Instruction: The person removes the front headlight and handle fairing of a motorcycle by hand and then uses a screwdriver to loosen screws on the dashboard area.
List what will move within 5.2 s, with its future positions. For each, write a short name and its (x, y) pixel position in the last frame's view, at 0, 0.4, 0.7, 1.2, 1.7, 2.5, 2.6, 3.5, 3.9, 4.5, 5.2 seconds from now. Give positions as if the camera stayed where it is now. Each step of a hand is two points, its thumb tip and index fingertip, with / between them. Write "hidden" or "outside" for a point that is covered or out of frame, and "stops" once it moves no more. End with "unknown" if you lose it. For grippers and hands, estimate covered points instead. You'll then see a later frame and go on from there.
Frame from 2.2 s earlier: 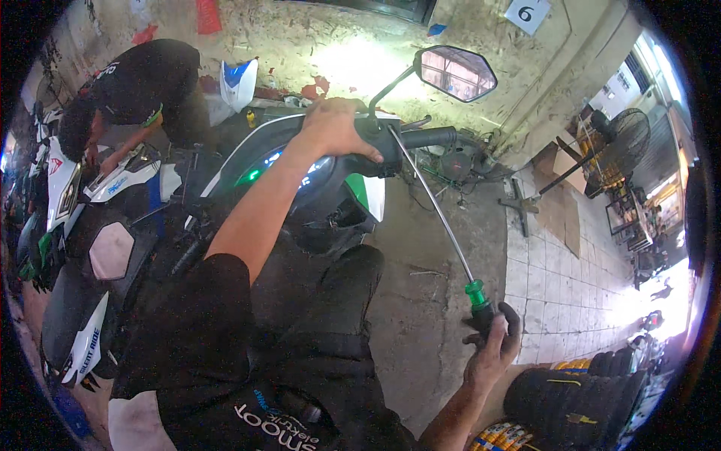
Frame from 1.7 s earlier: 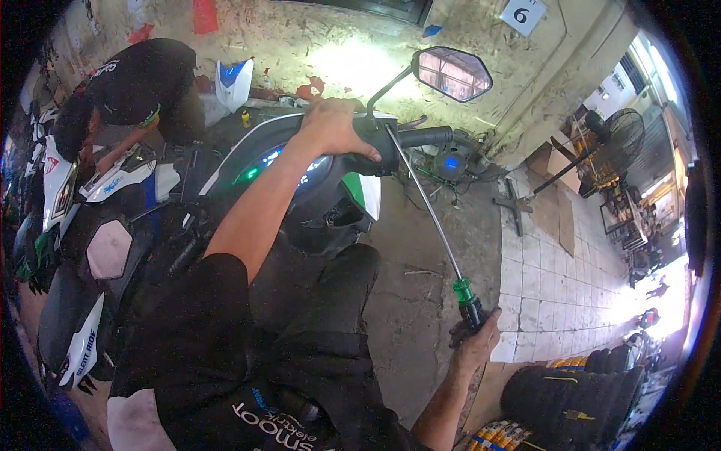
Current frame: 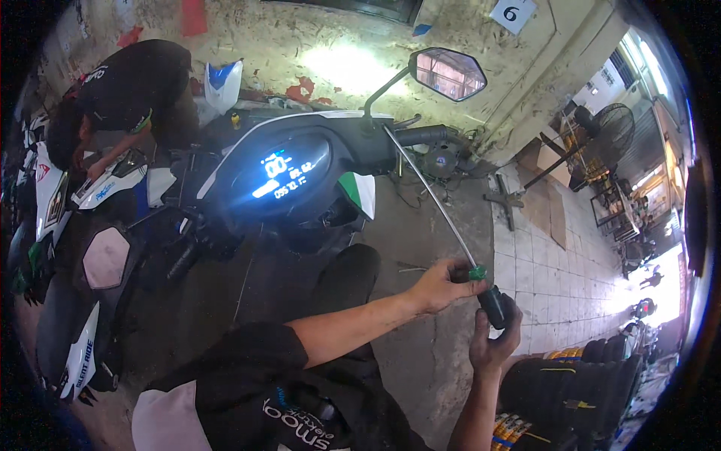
long screwdriver with green and black handle: (451, 225) (456, 224) (454, 221) (430, 254) (445, 231) (393, 232) (364, 270) (333, 335) (314, 341) (322, 308) (339, 298)
left hand: (484, 283)/(482, 277) (487, 277)/(489, 272) (488, 271)/(489, 261) (348, 249)/(368, 250) (354, 278)/(381, 283) (334, 328)/(343, 325) (296, 289)/(305, 286) (251, 267)/(262, 270) (236, 276)/(248, 273) (210, 252)/(190, 239) (210, 224)/(195, 208)
right hand: (507, 306)/(504, 295) (499, 300)/(507, 287) (502, 296)/(502, 287) (446, 340)/(450, 320) (368, 315)/(389, 303) (367, 346)/(387, 330) (381, 365)/(394, 340) (395, 384)/(397, 368) (385, 389)/(380, 379) (373, 379)/(369, 367) (381, 372)/(378, 358)

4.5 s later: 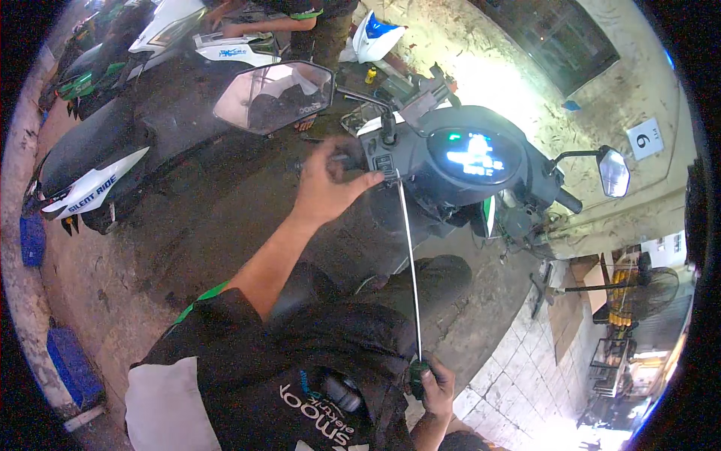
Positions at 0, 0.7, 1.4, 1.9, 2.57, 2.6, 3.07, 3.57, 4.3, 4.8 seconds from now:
long screwdriver with green and black handle: (415, 284) (428, 284) (406, 272) (389, 257) (383, 260) (383, 260) (384, 265) stops
left hand: (372, 171)/(355, 146) (375, 147)/(369, 123) (378, 190)/(368, 122) stops
right hand: (424, 370)/(416, 358) (429, 367)/(424, 355) (413, 354)/(416, 342) (389, 344)/(397, 324) (379, 336)/(382, 317) (379, 336)/(383, 316) (392, 355)/(399, 334) (387, 365)/(387, 341) (409, 362)/(391, 356) (400, 357)/(387, 348)

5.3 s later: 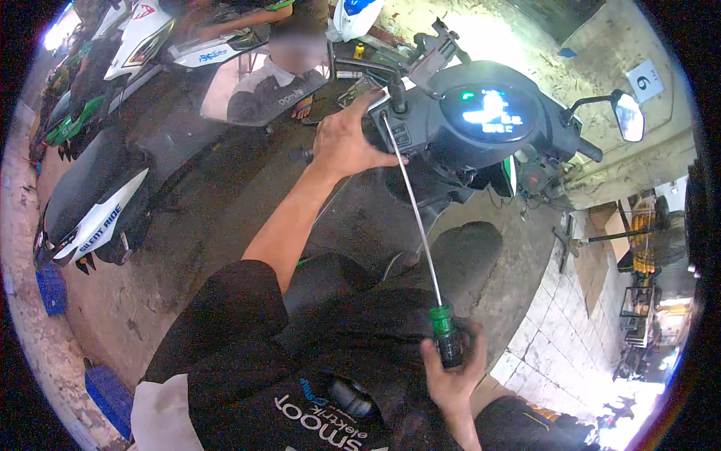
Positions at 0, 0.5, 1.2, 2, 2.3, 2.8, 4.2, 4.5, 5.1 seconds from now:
long screwdriver with green and black handle: (425, 240) (428, 241) (423, 240) (416, 242) (409, 242) (418, 233) (473, 324) (474, 330) (473, 330)
left hand: (400, 162)/(378, 94) (399, 161)/(376, 92) (400, 159)/(378, 92) (397, 160)/(376, 94) (398, 161)/(375, 94) (392, 156)/(371, 95) (490, 224)/(486, 226) (486, 223)/(486, 228) (489, 233)/(484, 230)
right hand: (439, 340)/(450, 318) (442, 340)/(464, 322) (451, 337)/(464, 321) (441, 343)/(453, 324) (434, 345)/(440, 329) (455, 326)/(452, 318) (454, 396)/(460, 392) (445, 398)/(456, 394) (447, 392)/(459, 385)

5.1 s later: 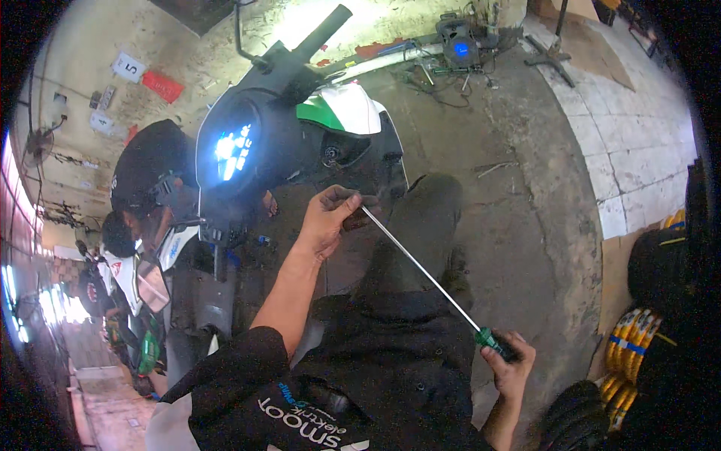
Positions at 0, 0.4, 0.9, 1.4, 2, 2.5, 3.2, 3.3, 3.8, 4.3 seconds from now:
long screwdriver with green and black handle: (437, 285) (432, 260) (441, 252) (434, 250) (374, 206) (352, 200) (358, 197) (361, 193) (371, 193) (354, 199)
left hand: (359, 195)/(358, 196) (347, 172)/(352, 174) (359, 173)/(358, 175) (348, 168)/(349, 169) (308, 143)/(318, 141) (295, 139)/(304, 136) (300, 141)/(317, 136) (302, 142)/(317, 136) (305, 136)/(316, 134) (302, 132)/(313, 134)
right hand: (479, 354)/(495, 336) (476, 332)/(489, 312) (490, 315)/(497, 299) (482, 313)/(491, 296) (425, 274)/(431, 237) (398, 261)/(407, 223) (406, 247)/(408, 221) (407, 254)/(414, 218) (429, 239)/(441, 223) (401, 269)/(402, 257)

